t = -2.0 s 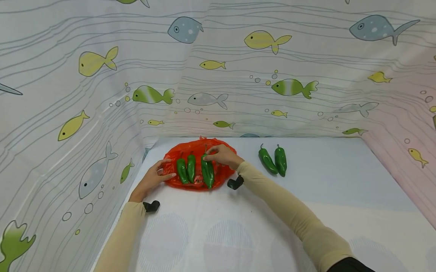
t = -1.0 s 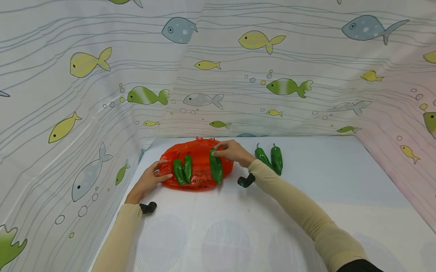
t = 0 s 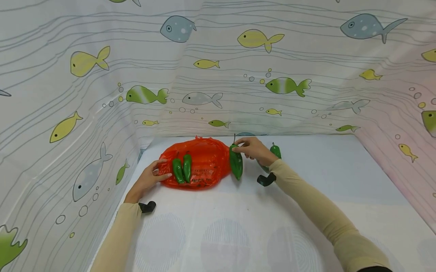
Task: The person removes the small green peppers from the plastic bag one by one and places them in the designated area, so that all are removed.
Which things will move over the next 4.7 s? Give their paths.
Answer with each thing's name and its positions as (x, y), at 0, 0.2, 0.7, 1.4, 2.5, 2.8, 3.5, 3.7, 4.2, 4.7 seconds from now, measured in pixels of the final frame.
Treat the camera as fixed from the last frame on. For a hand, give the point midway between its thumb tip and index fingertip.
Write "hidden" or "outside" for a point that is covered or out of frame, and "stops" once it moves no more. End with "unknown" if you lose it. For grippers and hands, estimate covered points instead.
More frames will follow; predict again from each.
green pepper: (236, 162) (241, 161) (253, 160) (274, 158) (289, 159) stops
right hand: (229, 148) (234, 147) (247, 145) (269, 143) (284, 145) (284, 147) (284, 148) (284, 147) (281, 141) (263, 140)

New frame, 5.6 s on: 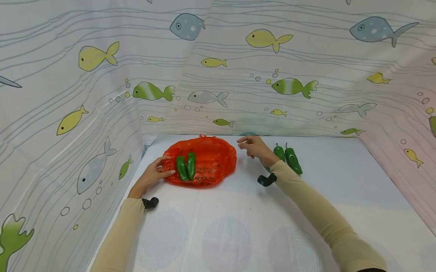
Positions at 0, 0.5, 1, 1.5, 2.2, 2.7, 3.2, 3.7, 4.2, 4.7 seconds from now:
right hand: (234, 144) (216, 150) (200, 155) (193, 157) (187, 156) (186, 155) (187, 157) (186, 158) (187, 155) (188, 151)

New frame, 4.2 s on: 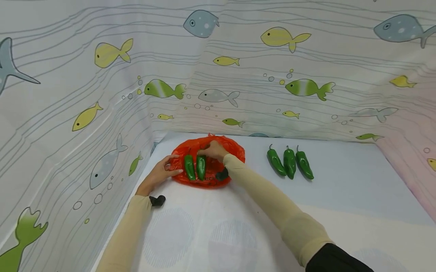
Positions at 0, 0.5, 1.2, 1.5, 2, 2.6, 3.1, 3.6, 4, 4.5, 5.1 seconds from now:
green pepper: (202, 167) (204, 166) (210, 167) (212, 167) (220, 165) (233, 164) (247, 162) (258, 163) (267, 163) (280, 164) (294, 164)
right hand: (196, 154) (197, 151) (202, 152) (205, 152) (213, 150) (226, 148) (240, 145) (252, 146) (263, 147) (275, 149) (289, 149)

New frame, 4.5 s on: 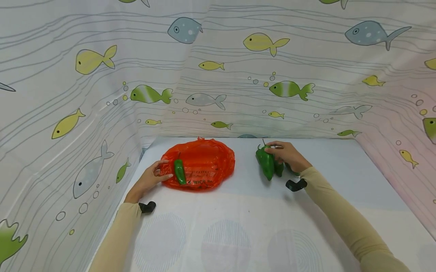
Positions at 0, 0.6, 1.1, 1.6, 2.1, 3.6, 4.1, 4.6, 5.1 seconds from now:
green pepper: (268, 163) (281, 163) (293, 163) (305, 163) (307, 163) (303, 161) stops
right hand: (262, 148) (276, 148) (289, 148) (301, 148) (304, 149) (304, 146) (292, 141) (273, 139) (258, 140)

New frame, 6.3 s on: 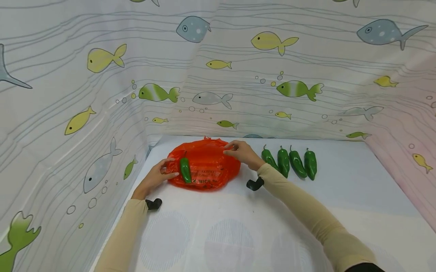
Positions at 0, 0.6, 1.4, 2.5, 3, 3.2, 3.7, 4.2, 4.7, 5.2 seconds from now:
green pepper: (185, 170) (185, 170) (185, 170) (194, 174) (195, 173) (195, 171) (197, 169) (195, 167) (198, 173) (204, 170)
right hand: (220, 151) (198, 160) (184, 160) (181, 164) (183, 163) (184, 160) (188, 157) (190, 153) (190, 158) (195, 155)

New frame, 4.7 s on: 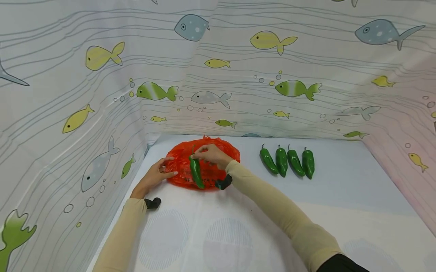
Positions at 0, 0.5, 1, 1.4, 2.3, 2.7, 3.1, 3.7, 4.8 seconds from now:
green pepper: (196, 172) (203, 169) (212, 165) (222, 163) (248, 160) (260, 159) (274, 159) (294, 159) (320, 164)
right hand: (189, 157) (194, 154) (204, 150) (216, 149) (244, 145) (257, 143) (272, 143) (294, 143) (321, 148)

